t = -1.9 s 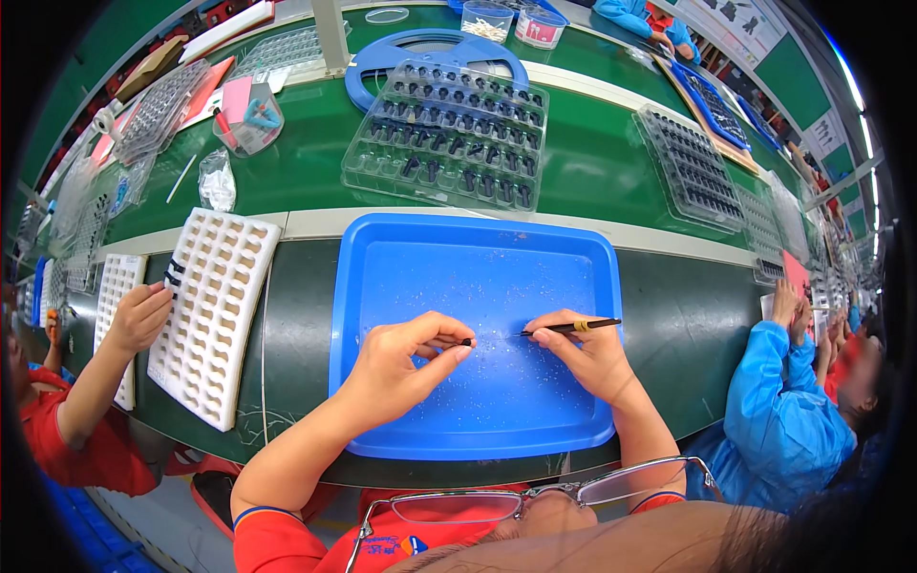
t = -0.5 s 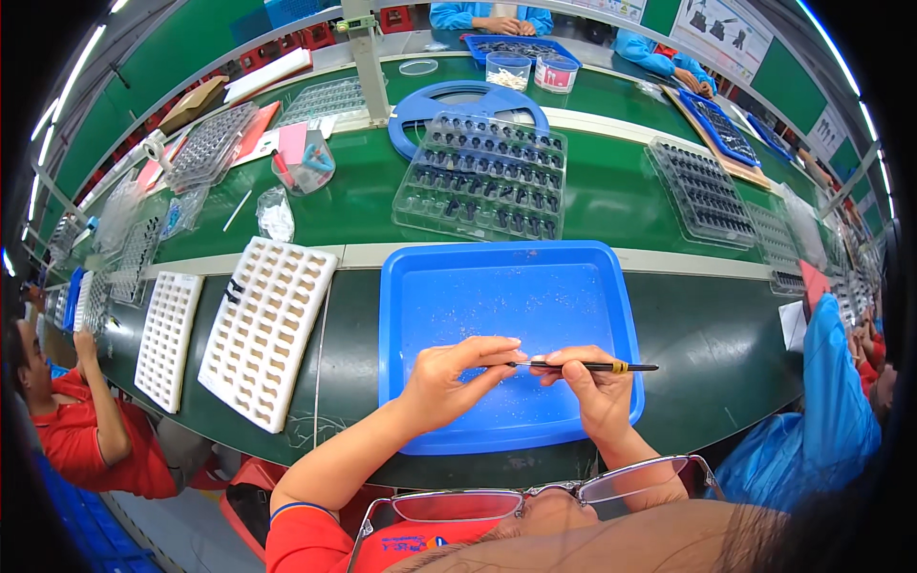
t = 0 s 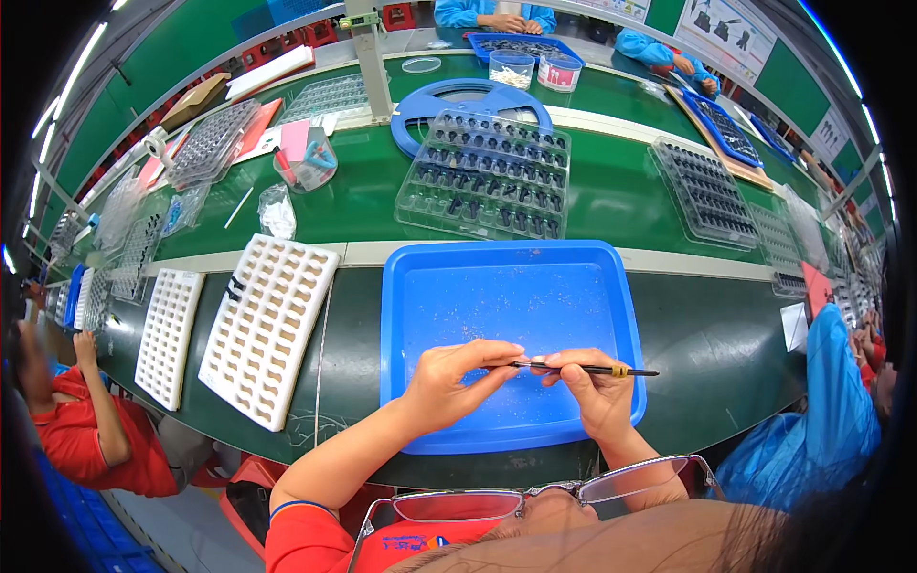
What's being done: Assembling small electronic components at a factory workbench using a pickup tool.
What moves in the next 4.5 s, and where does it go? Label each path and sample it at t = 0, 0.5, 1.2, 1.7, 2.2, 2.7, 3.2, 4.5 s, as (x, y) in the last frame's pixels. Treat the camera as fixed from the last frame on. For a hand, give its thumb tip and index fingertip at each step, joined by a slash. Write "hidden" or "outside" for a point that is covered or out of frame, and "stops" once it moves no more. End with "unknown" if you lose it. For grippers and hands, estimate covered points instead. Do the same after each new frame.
black tweezers with yellow band: (590, 370) (619, 356) (602, 362) (598, 360) (595, 363) (597, 371) (588, 372) (589, 367)
right hand: (562, 370)/(550, 360) (594, 354)/(582, 344) (574, 364)/(570, 361) (572, 363)/(568, 359) (570, 365)/(568, 359) (573, 373)/(557, 362) (563, 373)/(548, 362) (562, 371)/(558, 366)

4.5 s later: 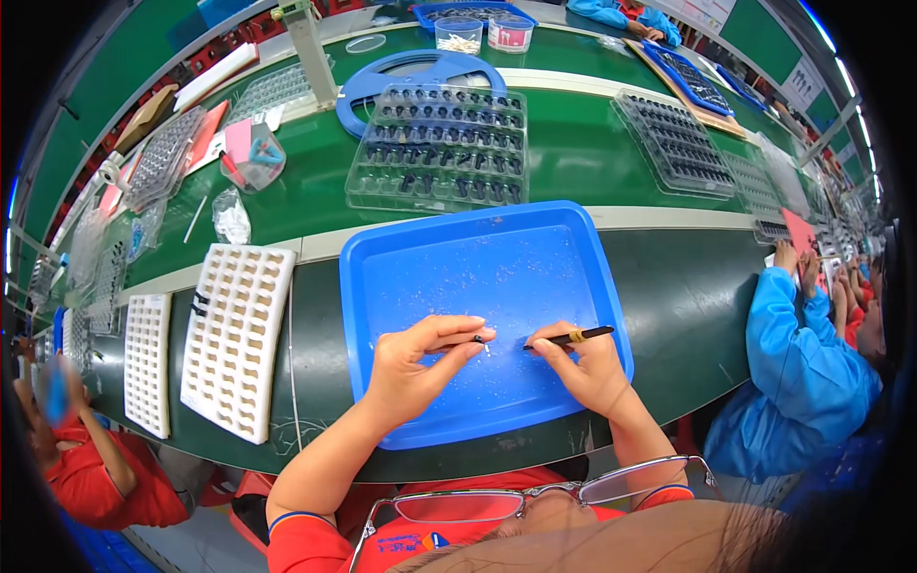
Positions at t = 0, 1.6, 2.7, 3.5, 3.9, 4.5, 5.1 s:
black tweezers with yellow band: (569, 338) (564, 343) (565, 345) (568, 355) (569, 358) (545, 355) (559, 345)
small black plastic component: (471, 341) hidden (471, 345) (471, 348) (482, 355) (497, 366) (425, 303)
right hand: (541, 346)/(536, 340) (535, 350)/(532, 343) (538, 348)/(521, 337) (539, 358)/(519, 346) (540, 359)/(522, 344) (506, 371)/(507, 352) (530, 361)/(529, 337)

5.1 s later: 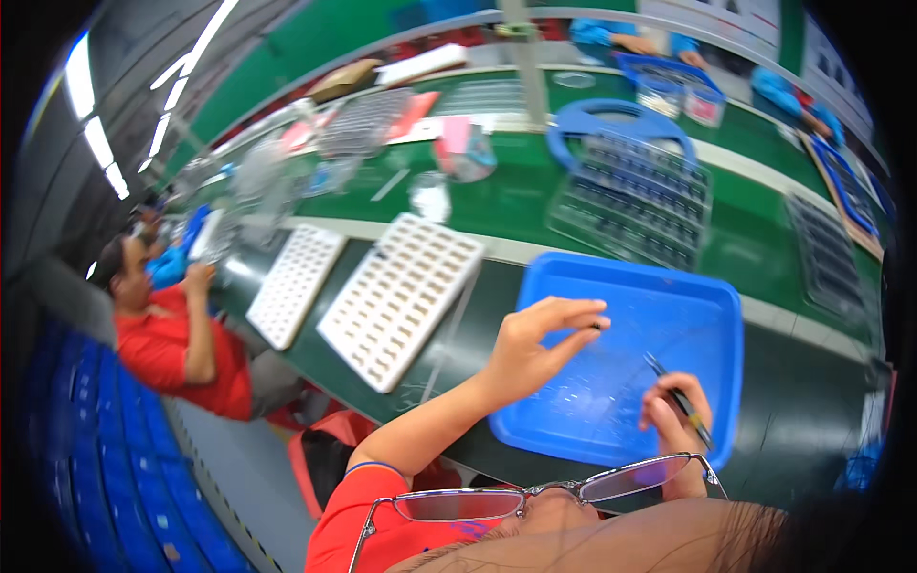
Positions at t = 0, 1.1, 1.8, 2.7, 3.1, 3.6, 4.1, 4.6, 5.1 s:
black tweezers with yellow band: (678, 400) (659, 399) (661, 403) (698, 379) stops
small black plastic component: (592, 325) (373, 268) (370, 267) (383, 272) stops
small black plastic component: (594, 225) (594, 225) hidden (574, 223) (633, 300) (615, 357) (616, 370) (609, 358) (604, 347)
left hand: (583, 338)/(590, 309) (379, 276)/(370, 258) (375, 274)/(367, 257) (580, 226)/(574, 226) (616, 307)/(614, 299) (605, 364)/(599, 356) (610, 374)/(609, 363) (606, 359)/(604, 354) (607, 360)/(612, 349)
right hand: (651, 405)/(657, 385) (637, 402)/(638, 388) (635, 400)/(636, 386) (676, 376)/(671, 360) (675, 384)/(675, 378) (671, 391)/(666, 385) (682, 384)/(679, 379) (678, 388)/(675, 387) (677, 390)/(674, 385)

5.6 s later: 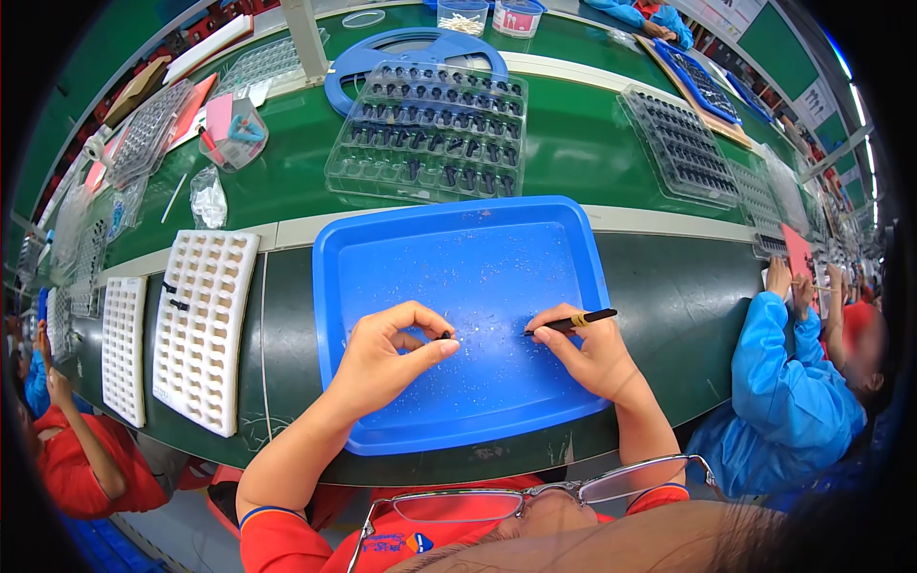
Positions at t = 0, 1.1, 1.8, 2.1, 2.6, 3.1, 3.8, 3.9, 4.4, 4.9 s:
black tweezers with yellow band: (570, 322) (551, 335) (554, 321) (559, 319) (567, 326) (569, 326) (565, 347) (563, 353) (555, 356) (556, 359)
small black plastic component: (446, 337) (410, 351) (421, 339) (442, 336) (446, 336) (448, 342) (451, 350) (447, 352) (447, 351) (451, 358)
left hand: (449, 349)/(446, 336) (406, 361)/(400, 336) (414, 328)/(412, 311) (439, 342)/(437, 331) (446, 344)/(448, 329) unknown
right hand: (543, 335)/(537, 327) (528, 345)/(525, 339) (530, 340)/(527, 334) (532, 336)/(527, 330) (541, 339)/(534, 331) (543, 335)/(536, 328) (531, 358)/(512, 345) (527, 358)/(509, 344) (519, 362)/(502, 348) (520, 367)/(502, 350)

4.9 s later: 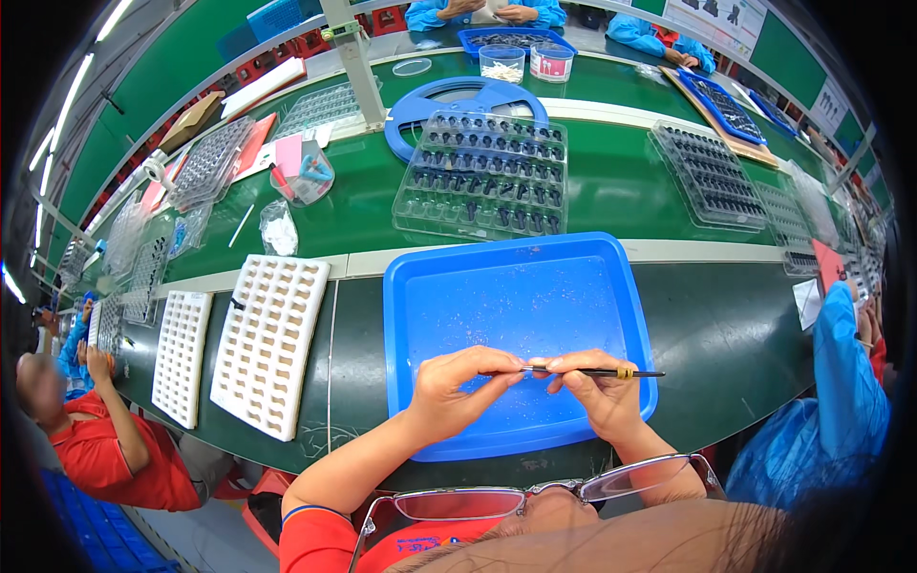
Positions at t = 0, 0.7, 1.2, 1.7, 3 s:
black tweezers with yellow band: (596, 372) (609, 351) (601, 359) (600, 359) (595, 372)
left hand: (514, 379)/(517, 363) (510, 373)/(507, 344) stops
right hand: (565, 379)/(550, 365) (578, 360)/(572, 350) (575, 368)/(572, 362) (574, 367)/(570, 359) (565, 377)/(550, 363)

